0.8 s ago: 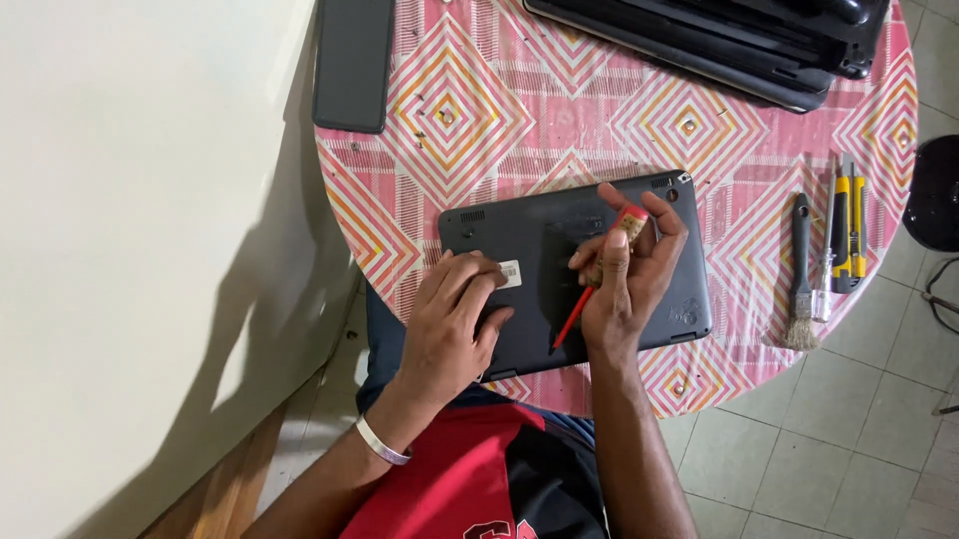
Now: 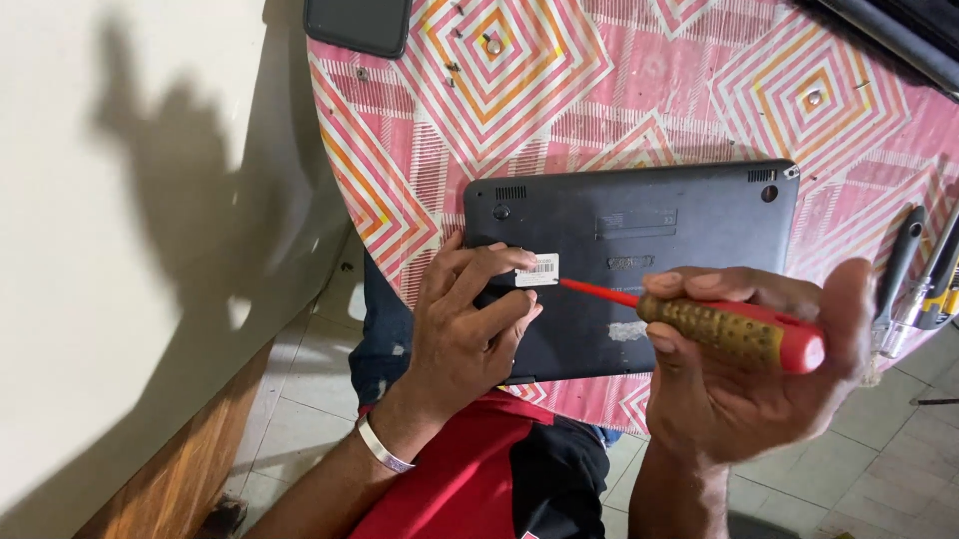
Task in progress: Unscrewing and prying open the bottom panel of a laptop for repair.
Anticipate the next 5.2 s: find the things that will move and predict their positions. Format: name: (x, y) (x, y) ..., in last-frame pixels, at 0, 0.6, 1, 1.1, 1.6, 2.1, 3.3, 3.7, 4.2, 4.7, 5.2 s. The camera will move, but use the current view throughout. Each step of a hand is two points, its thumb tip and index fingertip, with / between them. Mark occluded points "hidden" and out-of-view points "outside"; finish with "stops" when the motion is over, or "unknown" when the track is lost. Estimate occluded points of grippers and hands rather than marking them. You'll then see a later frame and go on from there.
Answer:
red screwdriver with tan grip: (697, 320) (629, 335) (625, 340) (623, 342) (626, 346) (618, 344) (640, 302) (629, 312) (631, 296) (640, 318) (690, 424)
left hand: (526, 302)/(529, 306) (531, 297)/(523, 307) (528, 297)/(521, 306) (528, 297)/(520, 307) (528, 303)/(541, 292) (532, 300)/(543, 296) (532, 301)/(543, 291) (532, 300)/(541, 292) (536, 302)/(540, 292) (539, 314)/(542, 299) (515, 289)/(529, 268)
right hand: (661, 318)/(859, 280) (627, 339)/(700, 346) (622, 345)/(691, 358) (625, 349)/(687, 363) (684, 410)/(678, 372) (616, 373)/(663, 333) (697, 329)/(732, 284) (683, 350)/(684, 283) (670, 315)/(690, 232) (687, 344)/(648, 284) (703, 475)/(632, 374)

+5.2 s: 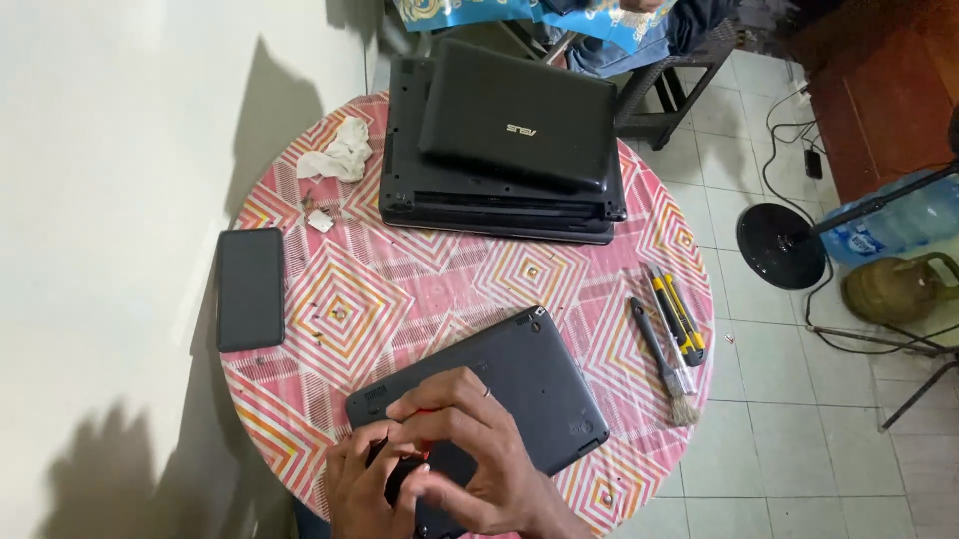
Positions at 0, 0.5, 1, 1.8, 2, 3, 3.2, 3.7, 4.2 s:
red screwdriver with tan grip: (418, 448) (443, 470) (451, 475) (463, 482) (475, 473) (425, 472) (434, 470) (429, 475) (425, 480)
left hand: (412, 457)/(419, 437) (416, 449)/(413, 420) (409, 441)/(404, 423) (415, 439)/(407, 414) (420, 440)/(414, 423) (415, 447)/(417, 435) (416, 438)/(410, 412) (420, 439)/(415, 428) (409, 441)/(412, 429)
right hand: (419, 465)/(392, 438) (432, 477)/(417, 453) (459, 510)/(434, 476) (456, 493)/(458, 455) (427, 473)/(442, 454) (418, 483)/(404, 451) (428, 481)/(465, 451) (429, 453)/(437, 433) (414, 487)/(401, 455)

